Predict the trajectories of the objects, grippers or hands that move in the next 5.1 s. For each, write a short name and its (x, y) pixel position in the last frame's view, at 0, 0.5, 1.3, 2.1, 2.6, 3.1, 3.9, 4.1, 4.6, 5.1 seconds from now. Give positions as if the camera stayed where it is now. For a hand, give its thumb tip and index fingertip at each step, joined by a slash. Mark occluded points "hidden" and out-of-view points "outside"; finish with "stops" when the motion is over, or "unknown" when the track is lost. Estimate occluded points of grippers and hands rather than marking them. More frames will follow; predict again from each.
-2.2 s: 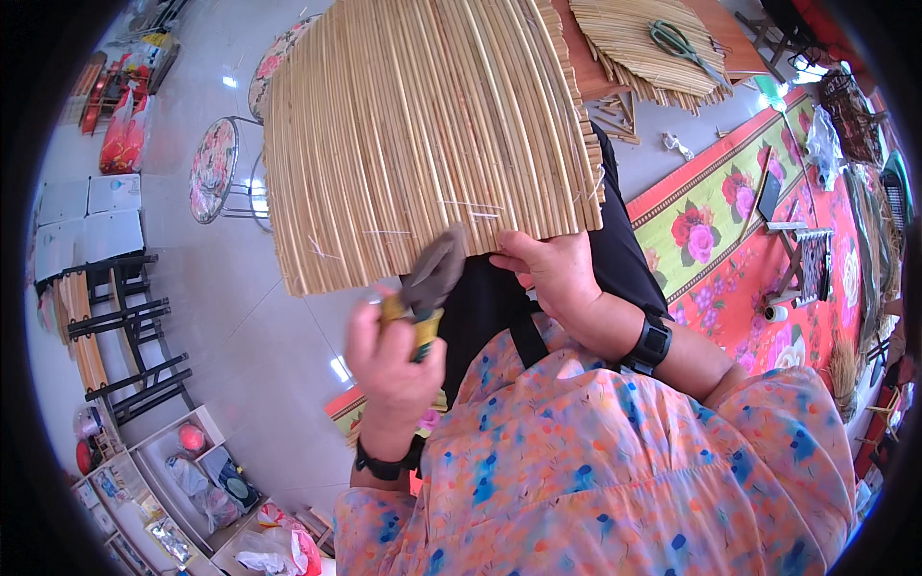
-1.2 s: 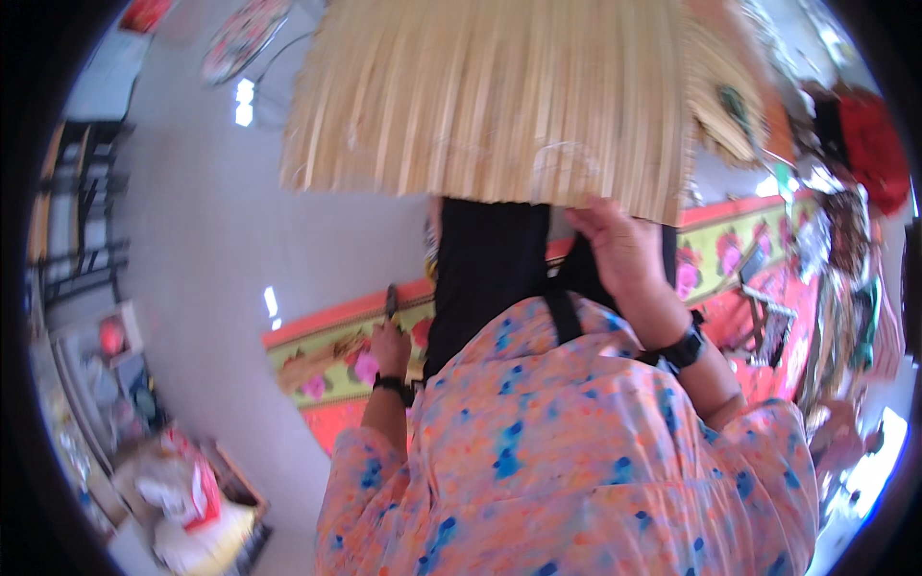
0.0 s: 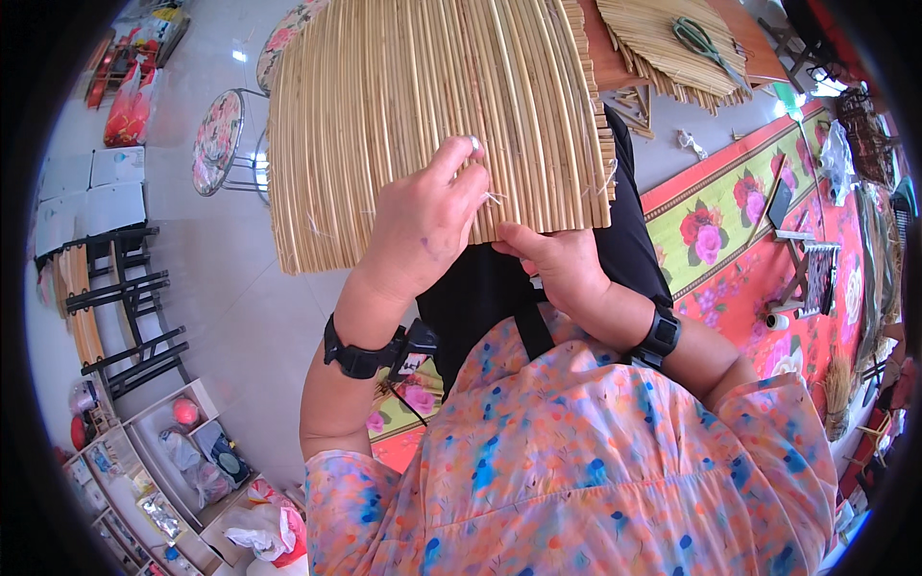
large square reed mat: (439, 112) (441, 118) (442, 109) (420, 98) (425, 94) (415, 84) outside (612, 49) (513, 48) (476, 39)
needle with white thread: (481, 184) (473, 129) (367, 122) (414, 157) (466, 170) (426, 145) (264, 306) (332, 272) (147, 238) (292, 159)
left hand: (480, 191)/(474, 185) (455, 89)/(462, 106) (347, 133)/(343, 125) (341, 202)/(351, 175) (453, 177)/(457, 167) (411, 148)/(403, 147) (257, 367)/(189, 334) (305, 290)/(280, 232) (143, 273)/(141, 221) (237, 136)/(248, 102)
right hand: (504, 221)/(508, 203) (506, 220)/(511, 197) (512, 225)/(512, 205) (506, 215)/(509, 197) (505, 217)/(510, 209) (532, 189)/(509, 174) (744, 194)/(785, 144) (711, 115)/(708, 70) (555, 15)/(541, 3) (547, 51)/(555, 52)

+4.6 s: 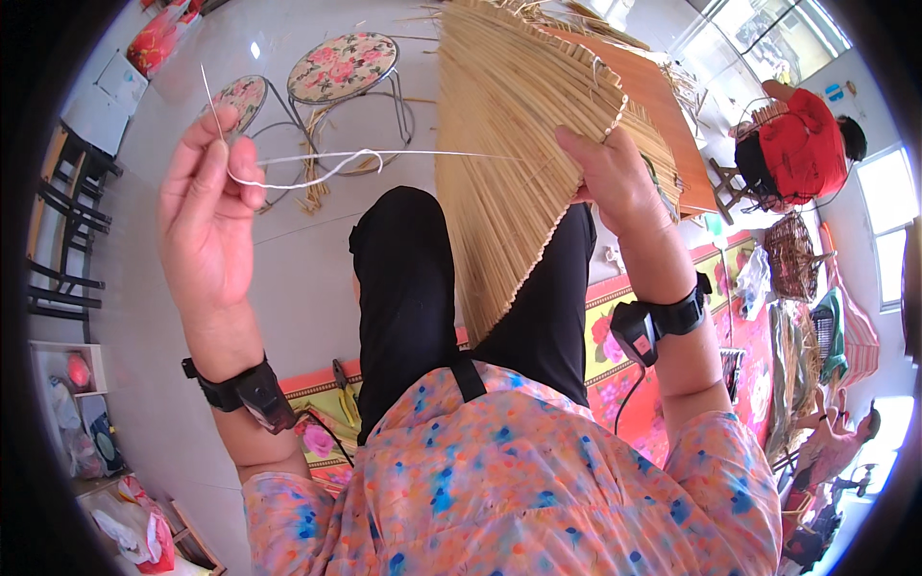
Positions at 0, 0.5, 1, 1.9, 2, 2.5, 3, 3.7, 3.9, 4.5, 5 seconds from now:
large square reed mat: (519, 144) (503, 130) (498, 131) (497, 131) (498, 130) (497, 129) (494, 121) (495, 125) stops
needle with white thread: (219, 127) (354, 149) (447, 186) (503, 183) (505, 183) (501, 183) (485, 182) (488, 186) (474, 184) (496, 184) (495, 183)
left hand: (211, 146)/(237, 107) (342, 107)/(360, 90) (410, 183)/(421, 170) (462, 197)/(469, 181) (462, 197)/(469, 182) (456, 199)/(467, 180) (445, 180)/(463, 165) (445, 192)/(470, 173) (434, 189)/(455, 168) (451, 196)/(467, 177) (452, 194)/(468, 178)
right hand: (555, 131)/(547, 120) (545, 152)/(547, 154) (535, 202)/(539, 195) (552, 196)/(556, 193) (552, 195)/(556, 192) (545, 195)/(552, 191) (520, 194)/(527, 182) (521, 195)/(532, 180) (526, 197)/(536, 184) stops

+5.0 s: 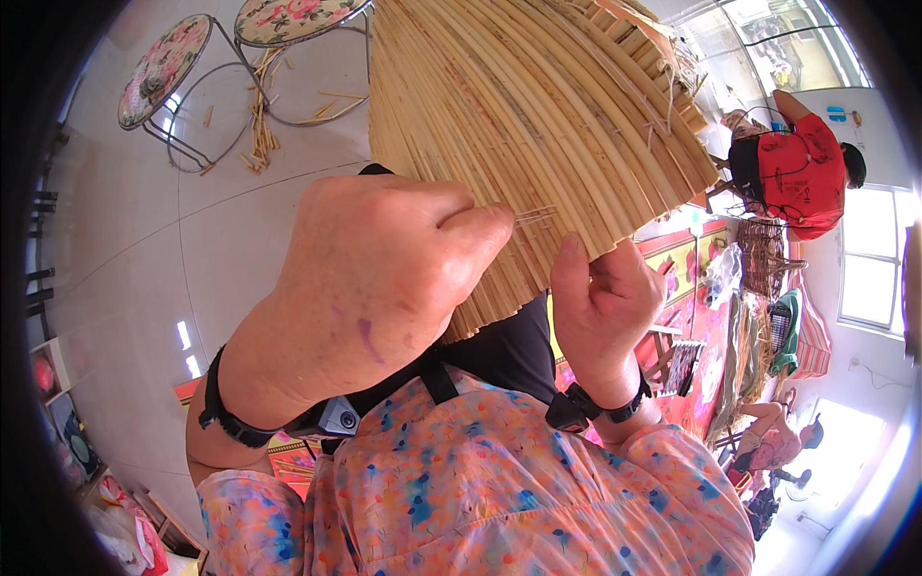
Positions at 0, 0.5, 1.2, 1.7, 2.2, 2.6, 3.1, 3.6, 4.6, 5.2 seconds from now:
large square reed mat: (526, 130) (532, 130) (468, 105) (465, 113) (461, 108) (449, 107) (467, 109) (488, 110) (527, 138) (526, 129)
needle with white thread: (517, 217) (520, 215) hidden hidden hidden hidden hidden hidden (456, 225) (526, 221)
left hand: (460, 241)/(489, 223) (461, 227)/(507, 205) (326, 246)/(343, 187) (236, 246)/(237, 159) (283, 263)/(230, 142) (315, 271)/(314, 170) (344, 258)/(363, 187) (436, 241)/(462, 201) (410, 242)/(429, 230) (470, 244)/(492, 224)
right hand: (560, 238)/(569, 231) (544, 246)/(562, 209) (491, 276)/(498, 238) (481, 291)/(511, 245) (472, 303)/(512, 241) (476, 297)/(502, 245) (495, 312)/(511, 240) (482, 277)/(528, 235) (561, 236)/(581, 211) (562, 233)/(585, 203)

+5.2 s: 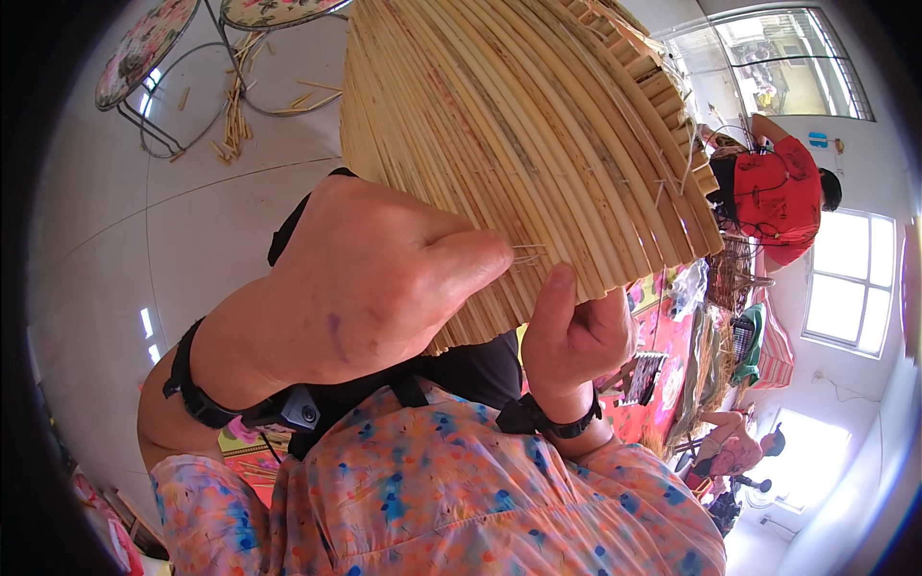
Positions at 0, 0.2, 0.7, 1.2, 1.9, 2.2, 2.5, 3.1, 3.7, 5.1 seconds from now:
large square reed mat: (519, 151) (516, 150) (520, 150) (520, 149) (524, 151) (514, 140) (494, 127) (497, 134) stops
needle with white thread: (514, 256) (515, 255) (515, 255) (519, 253) (514, 252) (484, 251) (448, 252) hidden hidden hidden
left hand: (452, 275)/(479, 258) (454, 271)/(479, 257) (453, 271)/(476, 257) (452, 267)/(477, 253) (460, 259)/(483, 243) (454, 259)/(482, 242) (418, 259)/(457, 237) (319, 240)/(340, 159) (348, 248)/(354, 138) (308, 263)/(336, 164)
right hand: (546, 264)/(573, 235) (545, 265)/(571, 236) (546, 264)/(571, 234) (543, 263)/(570, 233) (533, 268)/(557, 245) (510, 279)/(544, 251) (472, 319)/(528, 252) (472, 330)/(514, 260) (470, 332)/(515, 261) (486, 330)/(519, 255)

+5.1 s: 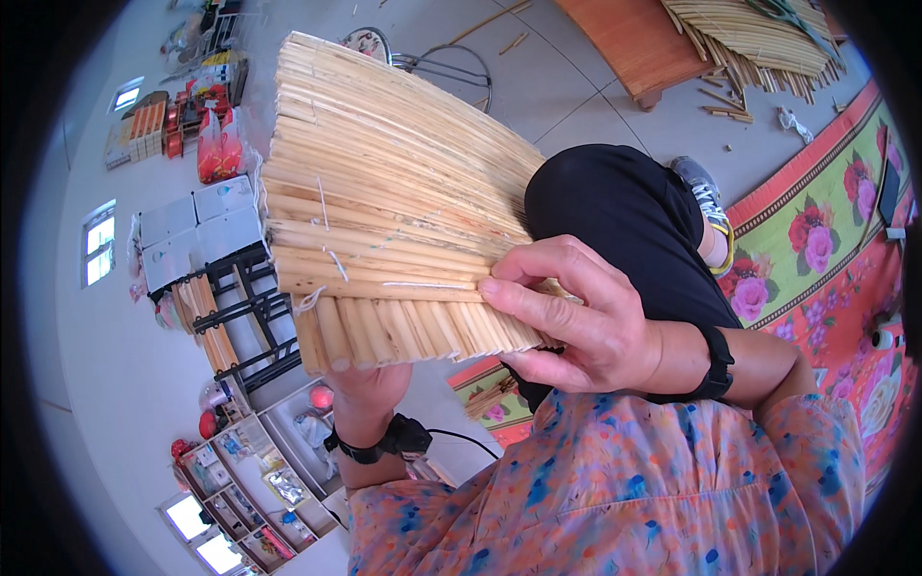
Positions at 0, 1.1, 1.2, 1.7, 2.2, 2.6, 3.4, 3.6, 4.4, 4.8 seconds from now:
large square reed mat: (396, 202) (394, 208) (396, 207) (362, 227) (296, 396) (334, 321) (448, 212) (459, 232) (465, 217) (461, 205)
needle with white thread: hidden (521, 270) (521, 272) (498, 260) hidden hidden hidden hidden (535, 308) hidden
left hand: (406, 319)/(363, 280) (445, 304)/(423, 284) (445, 309)/(426, 285) (306, 273)/(273, 173) (306, 506)/(232, 453) (395, 442)/(342, 412) (521, 341)/(511, 331) (527, 338)/(518, 330) (544, 298)/(536, 288) (509, 332)/(500, 323)
right hand: (514, 347)/(485, 282) (514, 336)/(483, 284) (513, 336)/(480, 285) (499, 329)/(459, 292) (418, 438)/(359, 454) (423, 405)/(397, 403) (569, 260)/(567, 243) (551, 303)/(559, 293) (559, 294)/(569, 281) (563, 286)/(568, 268)

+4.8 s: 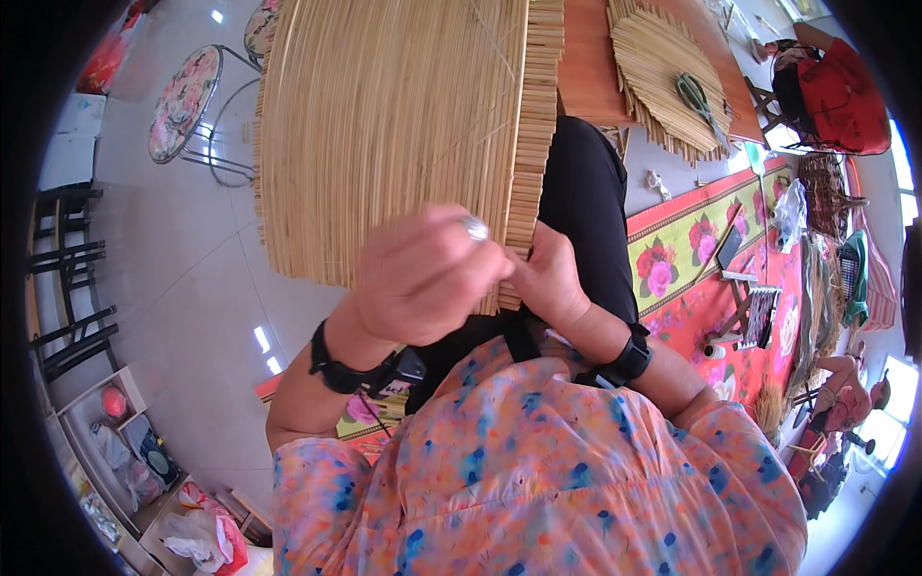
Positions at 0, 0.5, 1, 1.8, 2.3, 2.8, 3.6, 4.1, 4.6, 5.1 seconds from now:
large square reed mat: (403, 137) (408, 179) (392, 180) (403, 148) (407, 144) (403, 136) (391, 173) (386, 168) (389, 162) (399, 149)
yellow-handled pliers: hidden (365, 367) (385, 344) (353, 290) (437, 253) (436, 254) (321, 348) (375, 345) (372, 363) (372, 363)
needle with white thread: hidden hidden hidden hidden (500, 225) (499, 222) (429, 236) (429, 236) (429, 236) (392, 231)
left hand: (491, 255)/(495, 237) (284, 295)/(275, 286) (409, 358)/(395, 364) (348, 341)/(350, 298) (398, 300)/(402, 270) (393, 294)/(395, 282) (338, 378)/(334, 353) (389, 367)/(379, 363) (306, 292)/(300, 290) (372, 235)/(368, 237)
right hand: (492, 245)/(494, 231) (517, 222)/(515, 209) (509, 225)/(505, 211) (486, 237)/(493, 225) (483, 240)/(490, 228) (483, 242)/(485, 226) (495, 230)/(492, 213) (500, 229)/(497, 212) (497, 230)/(496, 213) (485, 236)/(490, 218)

